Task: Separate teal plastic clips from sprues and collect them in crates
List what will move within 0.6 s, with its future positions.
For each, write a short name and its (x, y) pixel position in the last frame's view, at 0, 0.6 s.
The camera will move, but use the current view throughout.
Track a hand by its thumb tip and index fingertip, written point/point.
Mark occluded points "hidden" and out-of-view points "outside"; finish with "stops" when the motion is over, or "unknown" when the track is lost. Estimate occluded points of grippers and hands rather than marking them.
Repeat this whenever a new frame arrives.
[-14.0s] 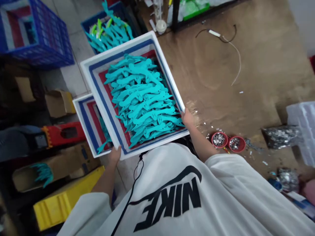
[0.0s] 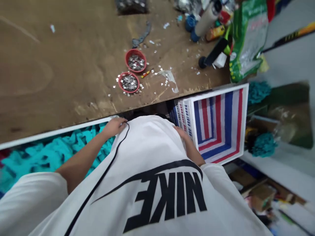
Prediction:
left hand: (124, 124)/(127, 123) (130, 147)/(127, 142)

